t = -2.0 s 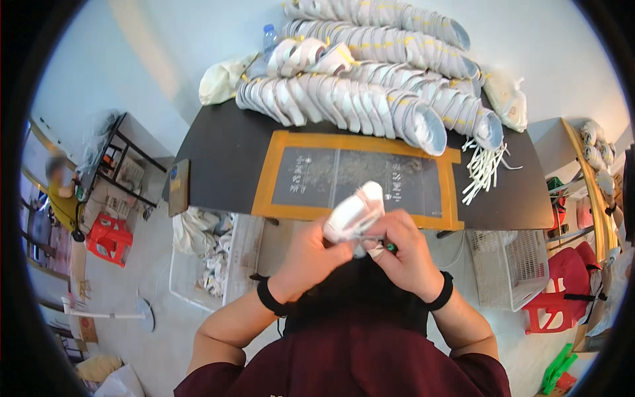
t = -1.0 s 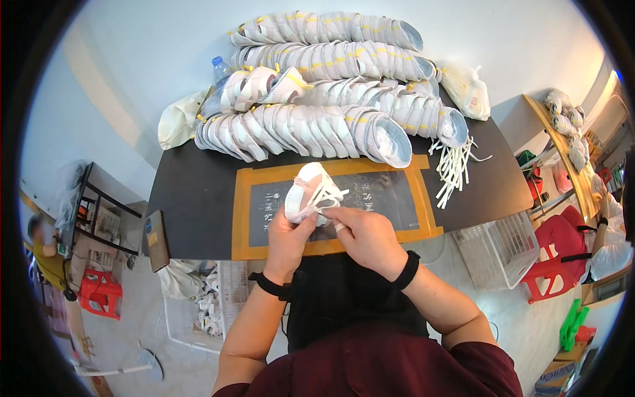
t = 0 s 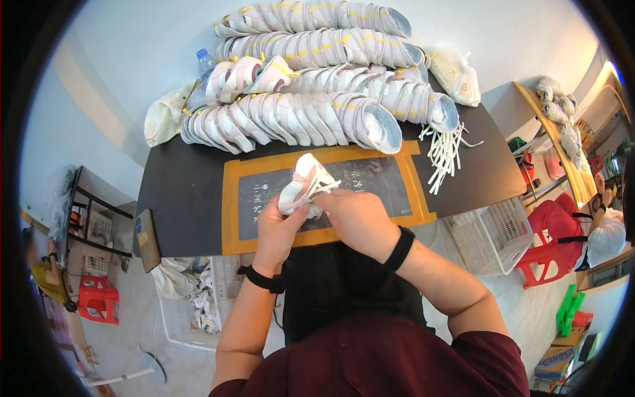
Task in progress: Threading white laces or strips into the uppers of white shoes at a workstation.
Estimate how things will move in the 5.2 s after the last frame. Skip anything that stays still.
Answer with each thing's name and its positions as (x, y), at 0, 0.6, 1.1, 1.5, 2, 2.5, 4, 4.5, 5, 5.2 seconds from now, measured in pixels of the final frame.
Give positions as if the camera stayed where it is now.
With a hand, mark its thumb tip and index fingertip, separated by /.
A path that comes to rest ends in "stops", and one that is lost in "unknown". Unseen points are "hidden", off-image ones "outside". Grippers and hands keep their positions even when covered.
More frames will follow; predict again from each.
white shoelace: (319, 184) (315, 176) (313, 181) (315, 178) (304, 185) (301, 186) (304, 187) (312, 182) (314, 177) (310, 181)
right hand: (332, 212)/(321, 204) (316, 204)/(314, 201) (308, 209)/(307, 204) (312, 214)/(309, 207) (319, 202)/(318, 200) (319, 200)/(318, 199) (321, 210)/(319, 205) (307, 213)/(305, 209) (308, 209)/(307, 203) (303, 214)/(305, 209)

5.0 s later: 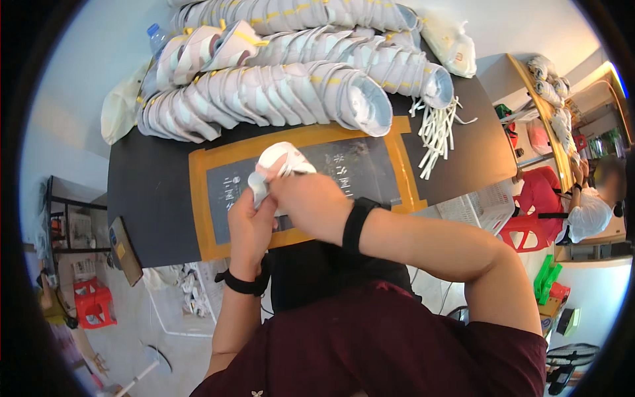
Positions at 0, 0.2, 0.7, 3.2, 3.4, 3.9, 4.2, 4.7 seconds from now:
white shoelace: (292, 164) (287, 168) (277, 175) (279, 176) (278, 175) (284, 163) hidden hidden
right hand: (287, 202)/(286, 194) (282, 209)/(284, 201) (300, 194)/(296, 188) (305, 207)/(302, 202) (301, 205)/(298, 199) (284, 199)/(280, 189) stops

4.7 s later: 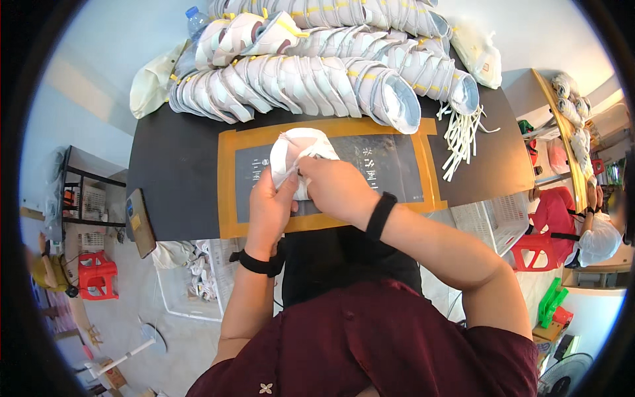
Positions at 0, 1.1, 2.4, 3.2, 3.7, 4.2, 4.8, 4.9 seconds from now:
right hand: (308, 181)/(307, 176) (306, 189)/(304, 181) (319, 188)/(312, 180) (312, 187)/(306, 181) (314, 188)/(306, 180) (309, 187)/(308, 182) (315, 190)/(306, 181) (315, 190)/(306, 180)

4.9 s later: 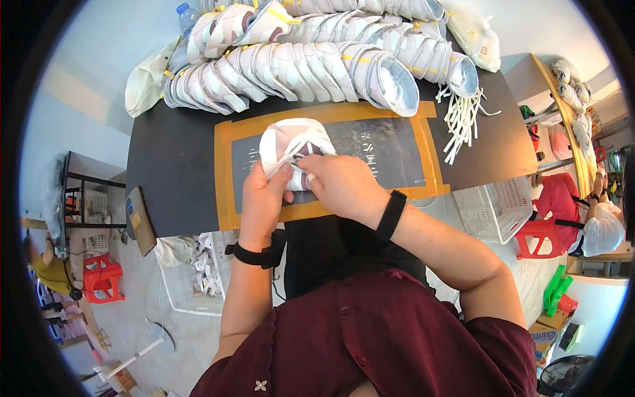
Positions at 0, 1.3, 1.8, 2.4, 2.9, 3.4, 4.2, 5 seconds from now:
white and pink shoe upper: (293, 152) (320, 185) (320, 215) (318, 216) (320, 216) (324, 213) (327, 212) (347, 221)
green-handled lacing tool: (301, 165) (337, 211) hidden hidden (329, 204) (360, 170) (375, 202) (379, 200)
white shoelace: (296, 151) hidden hidden hidden hidden hidden (330, 208) (349, 218)
left hand: (287, 165)/(289, 158) (303, 227)/(308, 221) (300, 228)/(310, 223) (305, 238)/(316, 233) (305, 234)/(316, 229) (302, 235)/(313, 228) (298, 203)/(300, 190) (319, 216)/(319, 206)
right hand: (314, 177)/(305, 168) (329, 214)/(311, 199) (330, 209)/(319, 197) (338, 216)/(326, 208) (323, 212)/(323, 206) (336, 168)/(331, 169) (362, 215)/(339, 203) (373, 216)/(355, 203)

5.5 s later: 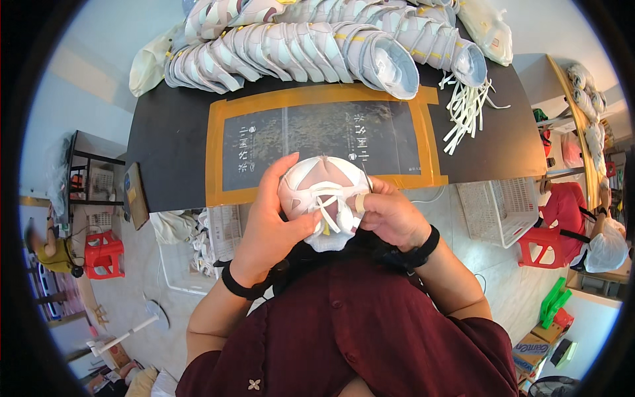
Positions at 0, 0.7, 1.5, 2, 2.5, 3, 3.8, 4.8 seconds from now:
white and pink shoe upper: (323, 201) (328, 207) (361, 194) (376, 190) (375, 194) (368, 220) (357, 249) (372, 212)
green-handled lacing tool: (369, 185) (381, 200) (394, 218) (394, 224) (393, 229) (392, 235) (379, 262) (396, 243)
white shoelace: (327, 199) (339, 204) (378, 192) (391, 188) (393, 191) (378, 213) (363, 251) (386, 210)
left hand: (316, 216)/(295, 158) (319, 215)/(317, 173) (351, 201)/(354, 174) (377, 195)/(371, 166) (369, 196)/(368, 169) (365, 213)/(368, 190) (359, 265)/(367, 227) (358, 221)/(359, 193)
right hand: (354, 200)/(341, 188) (355, 202)/(338, 189) (382, 222)/(381, 210) (386, 228)/(391, 220) (401, 219)/(401, 209) (385, 240)/(382, 227) (375, 268)/(377, 261) (393, 246)/(393, 233)

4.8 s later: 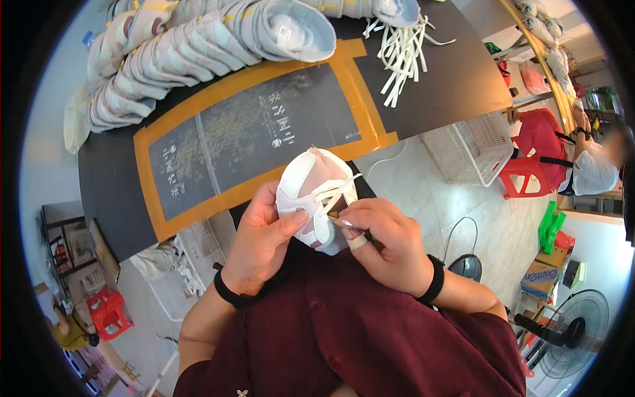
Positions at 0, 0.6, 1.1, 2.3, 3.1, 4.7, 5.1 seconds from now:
white and pink shoe upper: (316, 199) (276, 166) (280, 161) (297, 241) (296, 247) (282, 230) (288, 234)
green-handled lacing tool: (351, 228) (325, 189) (339, 186) (337, 238) (352, 237) (331, 282) (328, 294)
white shoelace: (331, 193) (290, 164) (293, 155) (312, 251) (318, 257) (305, 242) (310, 251)
left hand: (301, 215)/(298, 181) (277, 208)/(267, 182) (272, 187)/(267, 164) (294, 246)/(292, 230) (290, 254)/(288, 244) (266, 252)/(264, 239) (270, 251)/(265, 239)
right hand: (350, 232)/(343, 218) (293, 195)/(297, 183) (322, 181)/(313, 166) (331, 262)/(324, 250) (342, 266)/(344, 259) (341, 269)/(324, 264) (334, 274)/(325, 272)

